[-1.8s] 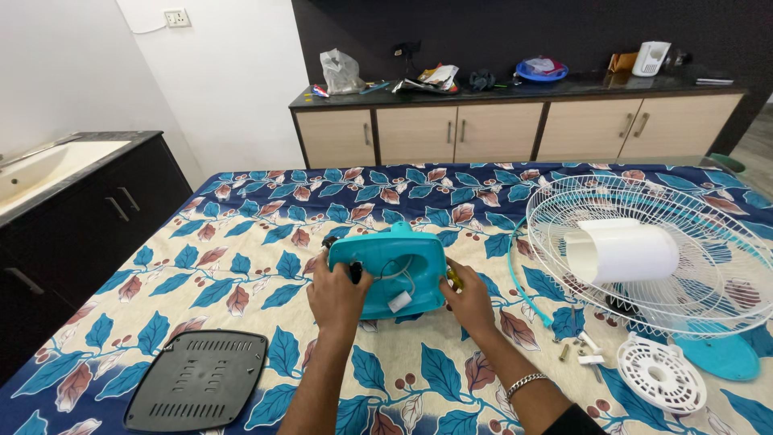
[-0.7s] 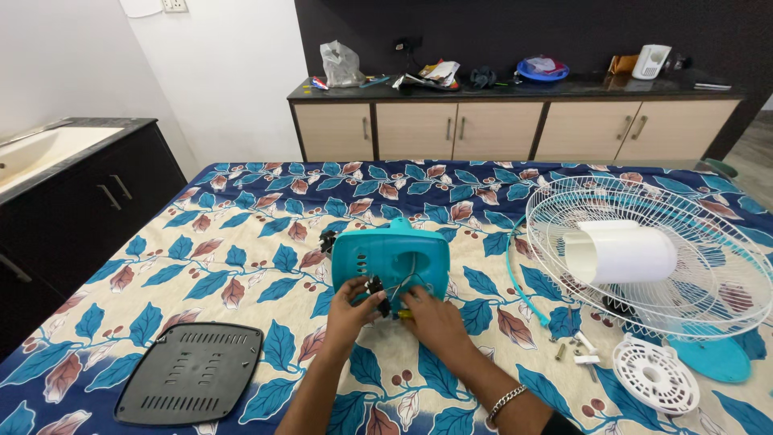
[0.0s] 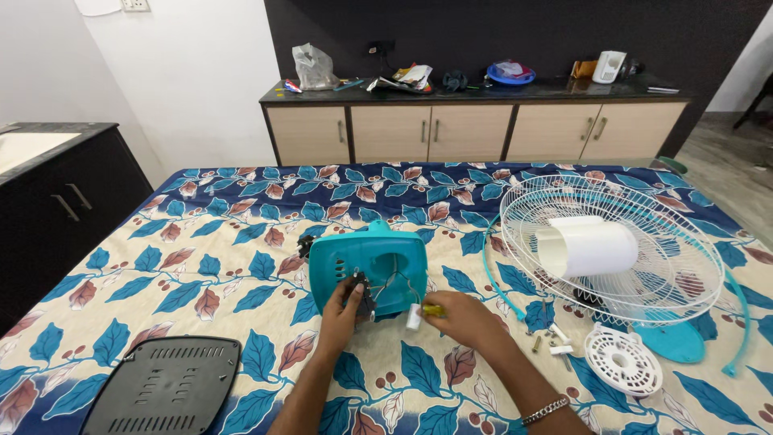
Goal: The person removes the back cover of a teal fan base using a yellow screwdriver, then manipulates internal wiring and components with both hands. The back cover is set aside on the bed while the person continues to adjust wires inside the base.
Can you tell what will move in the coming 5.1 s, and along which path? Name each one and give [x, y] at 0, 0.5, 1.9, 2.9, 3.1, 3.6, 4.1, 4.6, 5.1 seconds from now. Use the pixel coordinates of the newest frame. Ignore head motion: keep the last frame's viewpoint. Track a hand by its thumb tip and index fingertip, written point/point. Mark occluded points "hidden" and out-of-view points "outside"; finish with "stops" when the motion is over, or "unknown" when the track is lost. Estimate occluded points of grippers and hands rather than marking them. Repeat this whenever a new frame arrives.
yellow screwdriver: [431, 309] [467, 306] [461, 304] [468, 310] stops
left hand: [358, 287]/[361, 277] [363, 291]/[367, 281] [360, 294]/[362, 274] [366, 294]/[367, 277] [366, 294]/[367, 277] [367, 296]/[368, 276] [375, 304]/[363, 285] [377, 314]/[367, 285] [372, 308]/[359, 283]
right hand: [420, 317]/[422, 307] [471, 312]/[463, 294] [463, 312]/[461, 293] [383, 298]/[395, 288] [384, 300]/[389, 287] [384, 297]/[385, 292] [396, 292]/[395, 292] stops

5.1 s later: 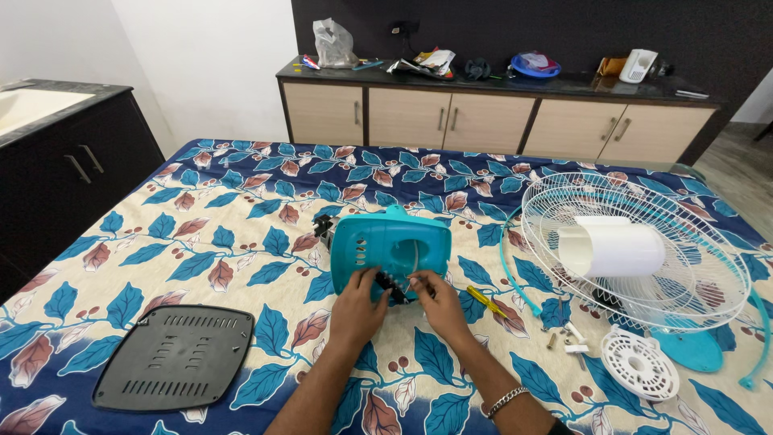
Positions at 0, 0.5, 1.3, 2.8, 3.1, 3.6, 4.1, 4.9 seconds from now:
yellow screwdriver: [487, 301] [487, 301] [487, 301] [487, 301] [476, 295] [483, 284] [486, 268] [481, 285]
black switch block: [391, 286] [395, 287] [399, 297] stops
left hand: [389, 292]/[377, 266] [386, 288]/[379, 265] [403, 300]/[396, 273] [386, 284]/[383, 278] [386, 286]/[384, 281] [385, 290]/[384, 276] [390, 290]/[390, 281] [386, 281]/[384, 274]
right hand: [414, 280]/[410, 279] [421, 277]/[416, 276] [414, 290]/[407, 282] [425, 290]/[435, 267] [471, 273]/[477, 266] [474, 283]/[479, 277] [499, 250]/[490, 256] [478, 291]/[489, 282]

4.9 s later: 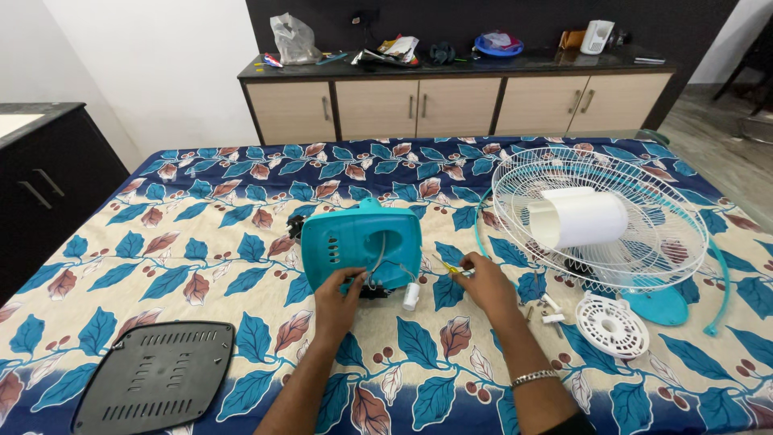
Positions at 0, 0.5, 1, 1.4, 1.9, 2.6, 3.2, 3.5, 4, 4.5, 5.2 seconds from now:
thin metal blade tool: hidden hidden hidden hidden hidden hidden hidden [525, 300] [520, 273] [443, 262] [441, 316]
left hand: [362, 277]/[360, 270] [370, 268]/[359, 256] [378, 276]/[368, 257] [371, 274]/[351, 256] [374, 275]/[359, 259] [377, 279]/[364, 268] [376, 278]/[367, 271] [375, 277]/[365, 270] [364, 271]/[352, 268] [364, 276]/[349, 263] [369, 275]/[355, 264]
right hand: [455, 277]/[465, 266] [534, 297]/[544, 298] [537, 299]/[546, 291] [537, 300]/[546, 288] [539, 297]/[556, 289] [539, 303]/[551, 297] [519, 296]/[524, 291] [514, 294]/[521, 295] [509, 276]/[518, 274] [447, 258]/[442, 262] [452, 324]/[446, 298]

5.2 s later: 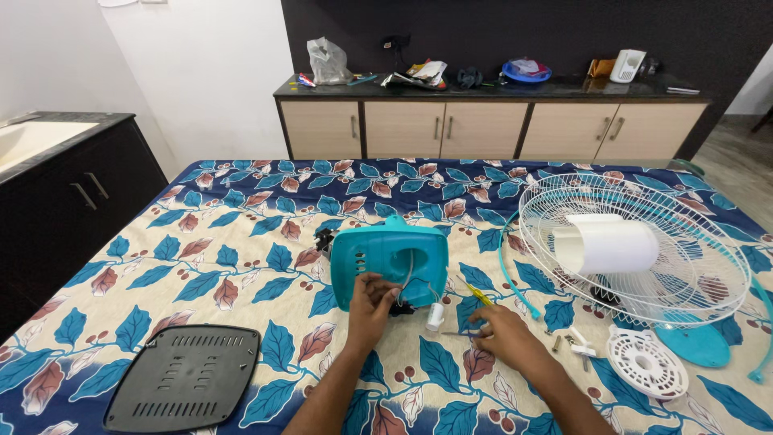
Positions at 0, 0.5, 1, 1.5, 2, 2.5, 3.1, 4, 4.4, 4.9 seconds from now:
thin metal blade tool: [465, 335] [469, 325] [468, 259] [470, 241] [438, 281] [419, 289] [412, 298] stops
left hand: [394, 289]/[381, 277] [392, 287]/[380, 277] [400, 297]/[386, 278] [404, 303]/[406, 294] [396, 290]/[402, 288] [398, 289]/[396, 283] [401, 293]/[402, 282] [402, 292]/[401, 289] [399, 292]/[398, 284] [403, 295]/[401, 290]
right hand: [476, 344]/[471, 317] [481, 335]/[485, 325] [475, 275]/[465, 272] [466, 259]/[461, 254] [422, 279]/[421, 282] [416, 308]/[435, 294] [413, 316]/[431, 305] stops

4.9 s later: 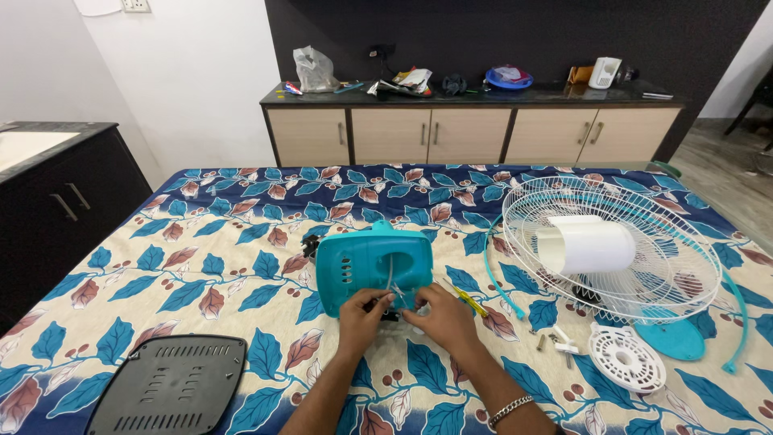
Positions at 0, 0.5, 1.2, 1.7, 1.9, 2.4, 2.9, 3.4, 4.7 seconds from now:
thin metal blade tool: [401, 297] [398, 304] [398, 300] [397, 304] [398, 303] [397, 299] [396, 301] [396, 303] [420, 278]
right hand: [402, 316]/[419, 307] [402, 322]/[418, 311] [402, 320]/[418, 311] [398, 321]/[415, 314] [396, 320]/[415, 312] [398, 321]/[416, 312] [398, 319]/[415, 311] [395, 321]/[413, 312] [411, 295]/[431, 298]

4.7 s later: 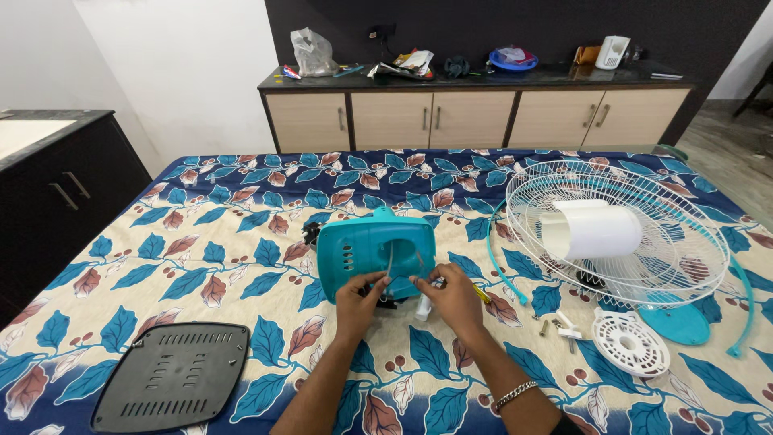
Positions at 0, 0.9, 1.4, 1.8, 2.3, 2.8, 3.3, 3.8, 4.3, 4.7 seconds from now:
thin metal blade tool: [420, 265] [454, 266] hidden hidden hidden hidden hidden hidden hidden hidden
left hand: [386, 281]/[384, 274] [381, 281]/[383, 278] [386, 285]/[391, 282] [379, 280]/[382, 270] [387, 286]/[387, 281] [382, 280]/[377, 286] [380, 291]/[383, 280] [380, 284]/[376, 290] [376, 291]/[376, 284] [380, 286]/[378, 290]
right hand: [411, 281]/[431, 284] [442, 271]/[445, 264] [398, 289]/[397, 279] [395, 288]/[397, 280] [394, 290]/[397, 279] [391, 292]/[392, 284] stops

